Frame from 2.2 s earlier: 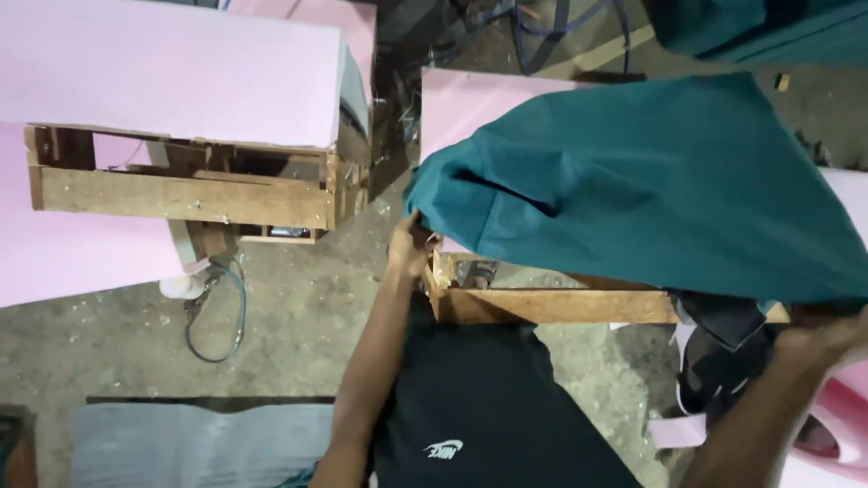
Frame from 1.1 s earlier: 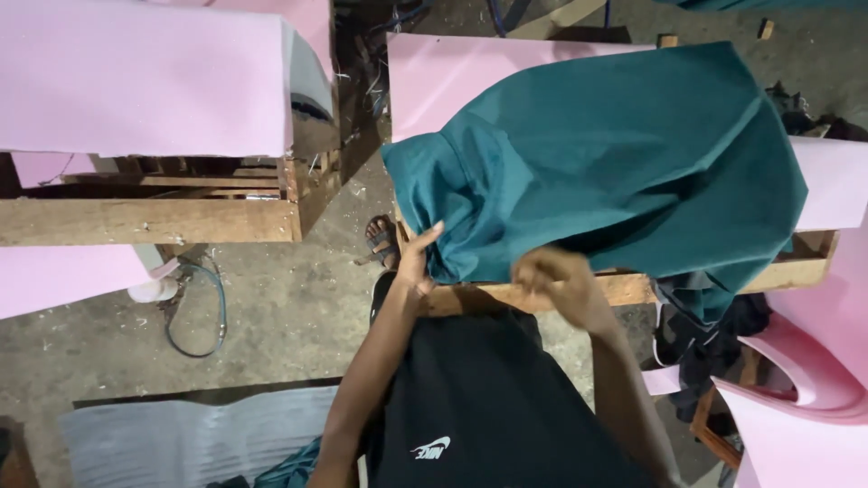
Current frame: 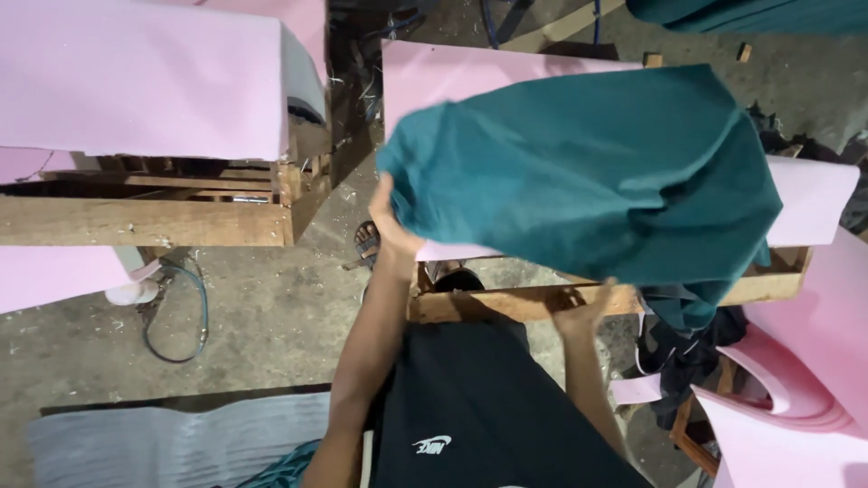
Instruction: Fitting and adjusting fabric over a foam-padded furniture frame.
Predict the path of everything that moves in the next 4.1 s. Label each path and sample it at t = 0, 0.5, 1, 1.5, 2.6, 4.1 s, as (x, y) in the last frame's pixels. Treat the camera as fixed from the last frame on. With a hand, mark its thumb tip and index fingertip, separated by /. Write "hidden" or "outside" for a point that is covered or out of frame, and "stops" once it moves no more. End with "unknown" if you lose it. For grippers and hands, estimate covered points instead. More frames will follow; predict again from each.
teal fabric cover with grey lining: (583, 183) (606, 109) (590, 135) (610, 159) (587, 161) (577, 172)
left hand: (388, 174)/(419, 145) (341, 50)/(358, 26) (392, 178)/(394, 181) (398, 229)/(403, 233) (381, 139)/(390, 148) (419, 176)/(380, 147)
right hand: (601, 274)/(581, 280) (823, 180)/(812, 163) unknown

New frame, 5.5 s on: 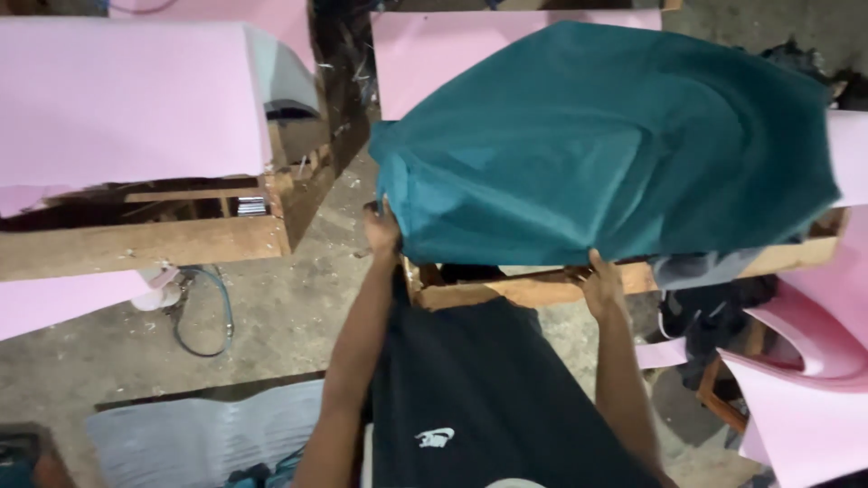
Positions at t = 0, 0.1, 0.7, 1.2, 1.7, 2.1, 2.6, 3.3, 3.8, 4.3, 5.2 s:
teal fabric cover with grey lining: (604, 156) (605, 168) (565, 170) (607, 119) (744, 76) (657, 78) (662, 84) (667, 91) (611, 126) (657, 107) (668, 90)
left hand: (385, 200)/(380, 207) (384, 208)/(374, 211) (519, 259)/(492, 223) (609, 142)/(629, 123) (682, 123)/(619, 125) (581, 178)/(549, 177) (781, 168)/(752, 134) (815, 255)/(810, 234) (758, 156)/(763, 143) (837, 155)/(829, 148) (843, 164)/(851, 157)
right hand: (594, 251)/(589, 245) (600, 258)/(596, 254) (697, 251)/(675, 229) (681, 219)/(712, 197) (821, 141)/(856, 55) (736, 179)/(726, 151) unknown

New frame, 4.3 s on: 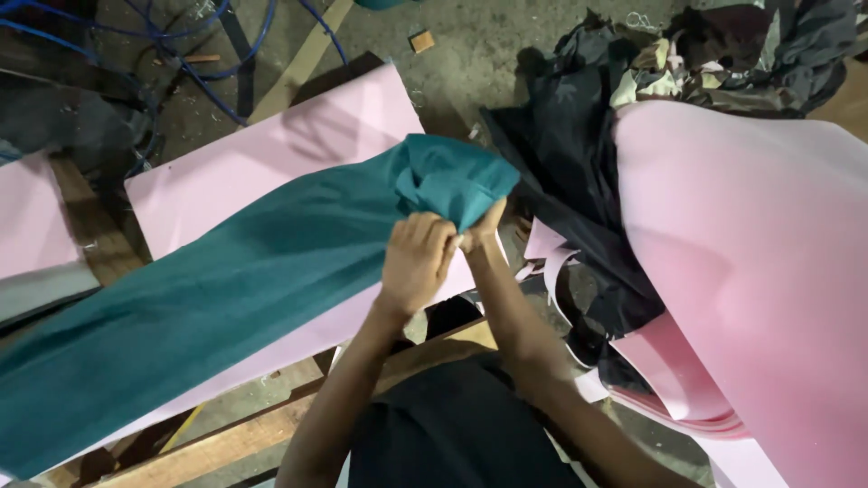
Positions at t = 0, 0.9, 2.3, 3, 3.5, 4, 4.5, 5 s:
teal fabric cover with grey lining: (258, 278) (265, 251) (224, 263) (240, 279) (240, 281) (236, 272) (245, 263) (246, 269)
left hand: (461, 238)/(450, 233) (504, 218)/(502, 212) (445, 212)/(449, 187) (458, 292)/(461, 281) (460, 254)/(446, 228) (444, 204)/(436, 176) (441, 194)/(418, 192) (446, 176)/(435, 175)
right hand: (488, 175)/(455, 165) (462, 199)/(468, 196) (490, 205)/(496, 186) (493, 268)/(499, 253) (495, 268)/(500, 261) (457, 185)/(449, 209) (454, 190)/(460, 199) (454, 195)/(459, 202)

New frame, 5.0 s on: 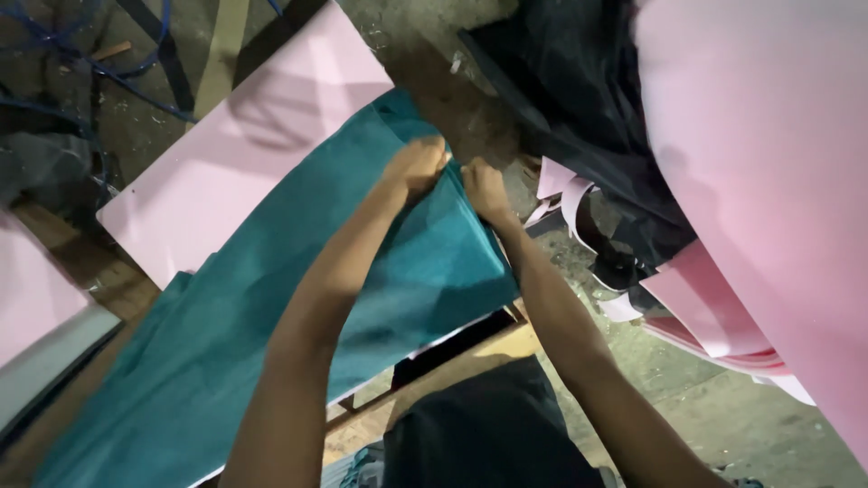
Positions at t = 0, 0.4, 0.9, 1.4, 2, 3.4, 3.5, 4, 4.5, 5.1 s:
teal fabric cover with grey lining: (278, 305) (274, 305) (275, 321) (276, 355) (262, 346) (371, 337) (379, 339) (379, 330) (369, 315) (347, 329)
left hand: (451, 156)/(439, 156) (448, 166)/(434, 145) (483, 264)/(481, 261) (498, 257)/(492, 255) (517, 262)/(505, 240) (449, 199)/(409, 181) (448, 190)/(403, 167) (438, 167)/(417, 176) (428, 122)/(413, 116) (428, 188)/(407, 194)
right hand: (463, 168)/(471, 174) (492, 240)/(492, 213) (510, 249)/(500, 227) (513, 260)/(508, 233) (537, 246)/(542, 236) (456, 169)/(473, 165) (461, 174)/(472, 161) (465, 158)/(471, 151) (470, 163)/(483, 163) (476, 158)/(486, 156)

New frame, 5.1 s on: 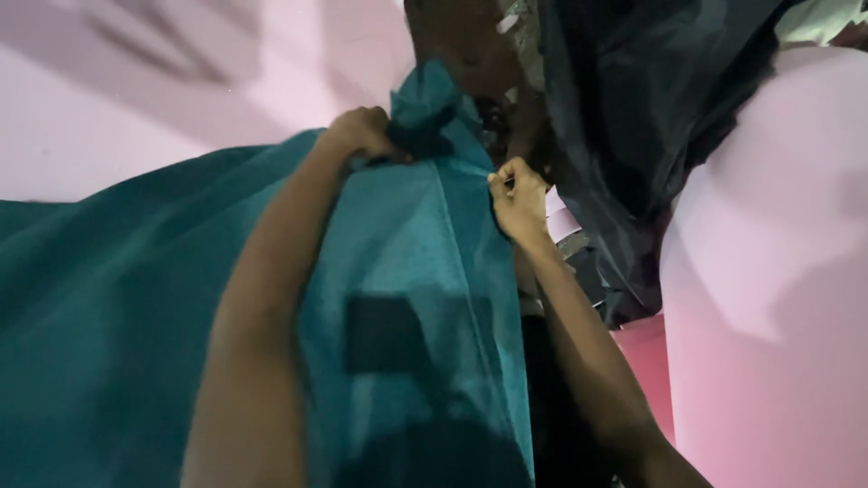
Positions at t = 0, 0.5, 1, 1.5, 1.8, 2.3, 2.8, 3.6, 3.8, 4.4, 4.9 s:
teal fabric cover with grey lining: (203, 298) (220, 306) (193, 277) (214, 261) (208, 282) (210, 266) (163, 262) (139, 319) (142, 313) (96, 321) outside
left hand: (410, 161)/(378, 140) (417, 127)/(404, 126) (418, 128)/(409, 46) (475, 251)/(451, 174) (483, 205)/(456, 161) (409, 345)/(387, 265) (433, 319)/(420, 228) (338, 372)/(330, 288) (367, 435)/(333, 314) (396, 393)/(380, 352) (388, 403)/(360, 373)
right hand: (490, 170)/(502, 173) (453, 138)/(469, 136) (460, 140)/(472, 149) (480, 192)/(453, 190) (452, 225)/(441, 219) (452, 211)/(458, 214) (441, 221)/(452, 208) (386, 416)/(376, 393) (379, 403)/(381, 403) (384, 391)/(389, 381) (352, 446)/(343, 416)

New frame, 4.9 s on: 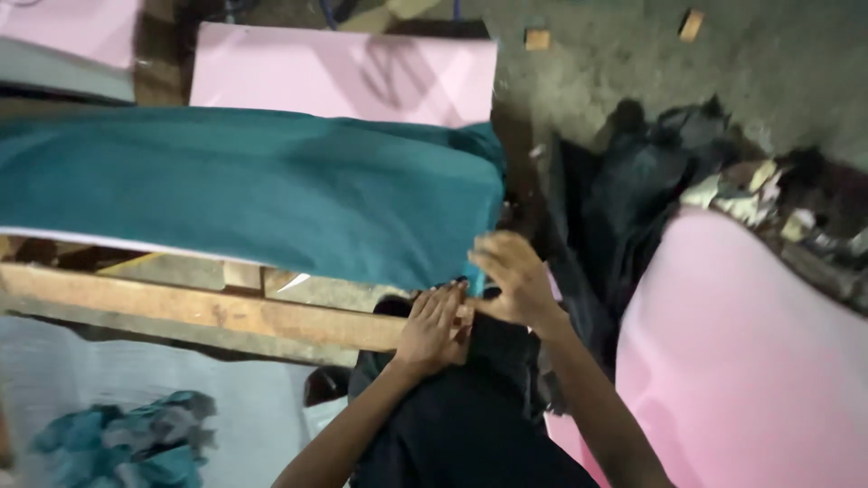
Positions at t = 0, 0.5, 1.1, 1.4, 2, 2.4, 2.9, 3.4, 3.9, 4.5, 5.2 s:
teal fabric cover with grey lining: (231, 190) (266, 188) (266, 188) (238, 185) (69, 147) (49, 131) (123, 139) (79, 126) (77, 108) (49, 68) (90, 71)
left hand: (469, 327)/(462, 286) (371, 410)/(349, 381) (313, 459)/(294, 444) (160, 362)/(121, 342) (5, 192)/outside (25, 122)/(5, 90) (94, 159)/(93, 161) (77, 210)/(68, 198) (40, 215)/(48, 188) (48, 93)/(67, 95) (51, 129)/(42, 125)
right hand: (464, 307)/(474, 268) (475, 230)/(490, 180) (275, 235)/(243, 199) (211, 227)/(184, 199) (65, 196)/(40, 164) (45, 134)/(18, 106) (92, 173)/(80, 154) (55, 219)/(47, 211) (59, 232)/(47, 221) (39, 181)/(37, 163) (10, 203)/(12, 199)

